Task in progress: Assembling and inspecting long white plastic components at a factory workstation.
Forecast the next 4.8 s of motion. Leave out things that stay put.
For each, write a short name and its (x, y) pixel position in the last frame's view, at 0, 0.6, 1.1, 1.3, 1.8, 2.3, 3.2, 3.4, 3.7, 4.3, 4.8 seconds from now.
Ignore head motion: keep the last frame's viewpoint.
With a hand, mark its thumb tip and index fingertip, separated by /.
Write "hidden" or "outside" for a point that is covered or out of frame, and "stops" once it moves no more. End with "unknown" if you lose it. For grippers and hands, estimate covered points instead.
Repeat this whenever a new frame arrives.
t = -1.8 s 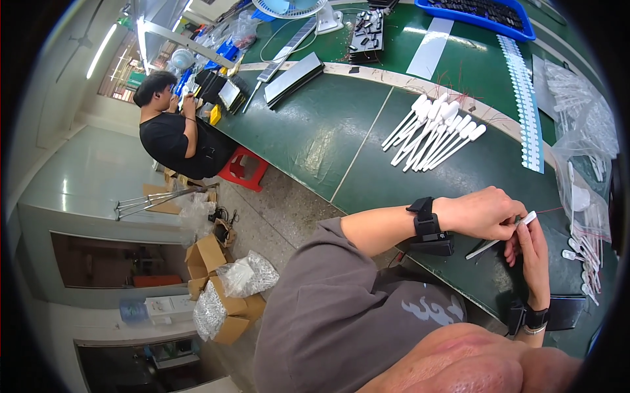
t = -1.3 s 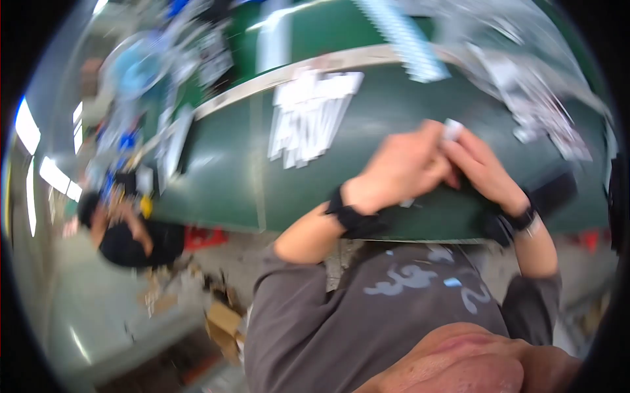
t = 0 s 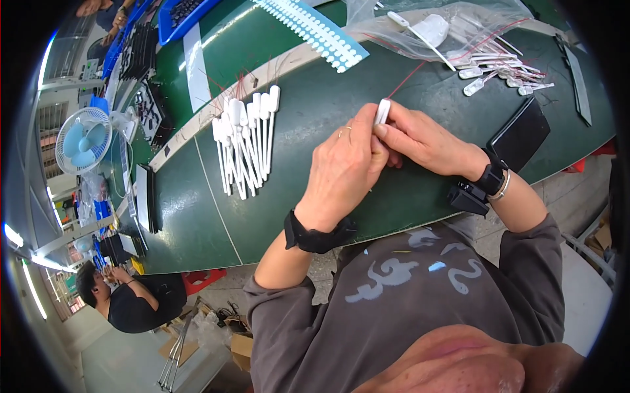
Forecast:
long white plastic component with red wire: (372, 142) (372, 143) (370, 146) (369, 150) (373, 138) (378, 112) (368, 137) (369, 134) (364, 129) (371, 137) (363, 132)
left hand: (375, 138)/(373, 110) (366, 126)/(371, 106) (372, 133)/(370, 138) (373, 135)/(366, 140) (365, 122)/(369, 142) (354, 107)/(376, 121) (367, 136)/(358, 137) (369, 131)/(358, 132) (369, 127)/(359, 127) (373, 127)/(367, 137) (367, 126)/(360, 128)
right hand: (379, 129)/(376, 131) (386, 128)/(376, 130) (386, 115)/(376, 128) (385, 119)/(376, 133) (385, 105)/(377, 121) (406, 78)/(391, 92) (379, 120)/(378, 127) (382, 120)/(378, 127) (381, 118)/(373, 122) stops

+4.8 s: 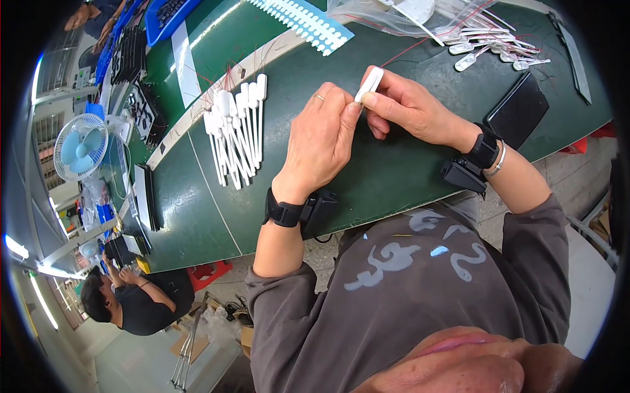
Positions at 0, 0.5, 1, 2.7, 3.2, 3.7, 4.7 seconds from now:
long white plastic component with red wire: (351, 113) (354, 116) (349, 108) (344, 106) (356, 115) (364, 81) (352, 80)
left hand: (355, 107)/(349, 110) (360, 109)/(349, 112) (357, 103)/(344, 109) (357, 104)/(346, 106) (329, 90)/(333, 100) (347, 96)/(369, 85) (349, 88)/(357, 81)
right hand: (367, 98)/(362, 103) (370, 99)/(366, 106) (367, 97)/(364, 103) (369, 100)/(366, 104) (369, 83)/(365, 96) (393, 45)/(385, 68) (386, 51)/(375, 78)

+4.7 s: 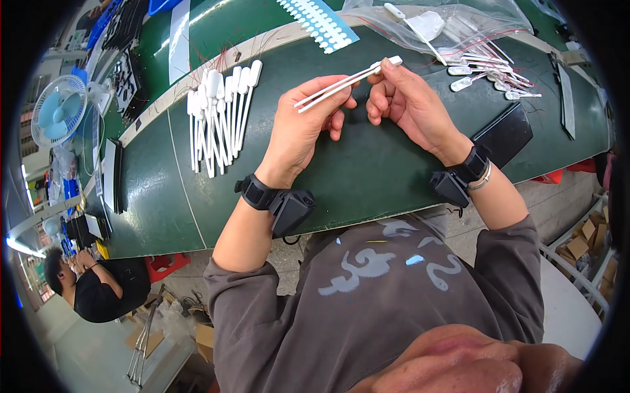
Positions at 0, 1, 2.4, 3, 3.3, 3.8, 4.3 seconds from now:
long white plastic component with red wire: (349, 82) (346, 75) (330, 81) (325, 86) (326, 84) (325, 87) (340, 42)
left hand: (346, 89)/(354, 84) (323, 78)/(332, 66) (340, 86)/(341, 78) (339, 90)/(340, 80) (336, 91)/(338, 83) (344, 93)/(342, 77) (295, 68)/(289, 56)
right hand: (390, 60)/(373, 83) (392, 62)/(368, 80) (397, 58)/(372, 65) (383, 72)/(367, 76) (384, 73)/(369, 75) (381, 77)/(368, 75) (377, 81)/(365, 72)

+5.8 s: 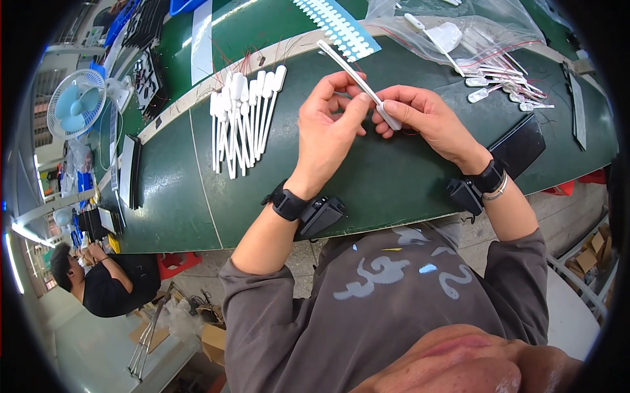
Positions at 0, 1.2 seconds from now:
left hand: (366, 93)/(367, 86) (338, 80)/(320, 58)
right hand: (387, 105)/(371, 104) (390, 104)/(384, 101)

